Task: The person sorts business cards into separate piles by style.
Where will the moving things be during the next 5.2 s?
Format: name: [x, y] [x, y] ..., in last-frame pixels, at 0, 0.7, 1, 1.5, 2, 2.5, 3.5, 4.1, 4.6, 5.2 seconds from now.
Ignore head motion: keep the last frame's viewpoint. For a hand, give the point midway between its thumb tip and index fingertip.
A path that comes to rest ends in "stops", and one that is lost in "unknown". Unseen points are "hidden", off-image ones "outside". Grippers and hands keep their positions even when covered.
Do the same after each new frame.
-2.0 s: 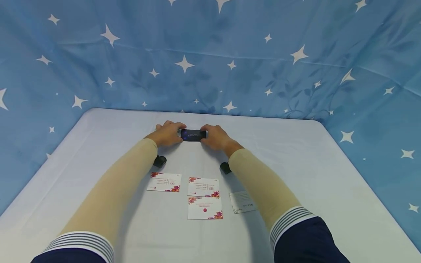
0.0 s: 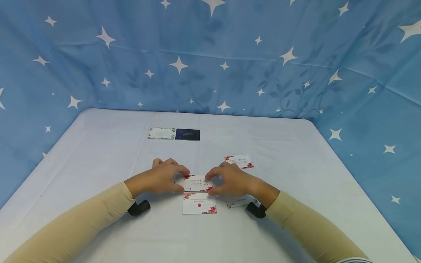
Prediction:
red floral business card with text: [199, 183] [199, 173] [199, 173] [198, 170] [200, 167] [211, 142] [213, 136] stops
left hand: [190, 183] [194, 173] [194, 172] [193, 169] [195, 164] [206, 142] [208, 134] [208, 133] [204, 139] [197, 193]
right hand: [209, 187] [209, 177] [209, 175] [211, 174] [212, 169] [223, 142] [223, 135] [224, 133] [224, 149] [216, 194]

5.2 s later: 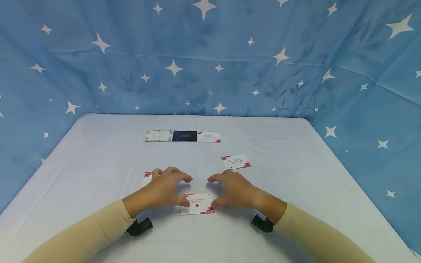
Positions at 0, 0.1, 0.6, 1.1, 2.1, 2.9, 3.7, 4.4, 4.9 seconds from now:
red floral business card with round logo: [197, 204] [197, 204] [198, 202] [201, 180] [211, 137] stops
left hand: [194, 194] [194, 200] [191, 203] [196, 181] [209, 136] [206, 136] [207, 136] [228, 153] [232, 161]
right hand: [212, 194] [211, 199] [211, 203] [216, 180] [222, 135] [221, 136] [220, 136] [243, 150] [247, 161]

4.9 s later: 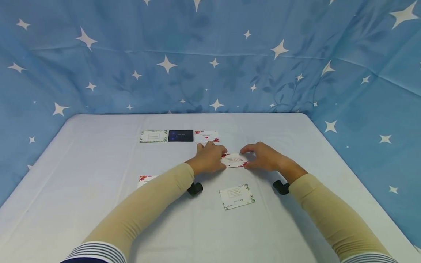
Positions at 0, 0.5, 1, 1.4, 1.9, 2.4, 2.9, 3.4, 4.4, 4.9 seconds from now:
red floral business card with text: [234, 160] [228, 153] [210, 136] [207, 136] stops
red floral business card with text: [149, 180] [149, 180] [149, 180] [149, 180] [149, 180] [149, 180] [149, 180] [149, 180] [149, 180] [146, 191]
left hand: [231, 161] [223, 151] [205, 136] [202, 134] [201, 134] [201, 134] [200, 135] [202, 135] [159, 168] [147, 183]
right hand: [246, 160] [239, 152] [222, 135] [217, 135] [217, 136] [217, 136] [216, 136] [216, 136] [187, 156] [164, 181]

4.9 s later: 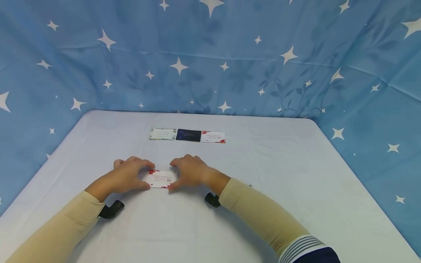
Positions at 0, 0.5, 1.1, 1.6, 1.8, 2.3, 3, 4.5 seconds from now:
red floral business card with text: [161, 179] [162, 178] [163, 178] [185, 161] [199, 148] [217, 138] stops
left hand: [155, 178] [158, 179] [159, 179] [180, 161] [196, 149] [214, 138] [212, 135] [222, 153]
right hand: [172, 177] [175, 177] [177, 178] [198, 160] [212, 148] [228, 138] [225, 137] [228, 155]

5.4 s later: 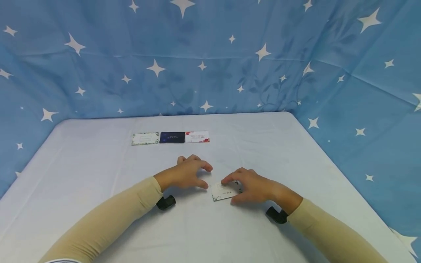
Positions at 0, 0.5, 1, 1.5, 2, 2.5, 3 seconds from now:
green leaf-patterned business card: [226, 190] [214, 175] [214, 175] [207, 167] [179, 148] [152, 137] [145, 137]
left hand: [213, 179] [208, 177] [208, 177] [201, 167] [172, 148] [146, 136] [139, 136]
right hand: [229, 193] [220, 175] [225, 175] [218, 166] [190, 147] [163, 135] [156, 135]

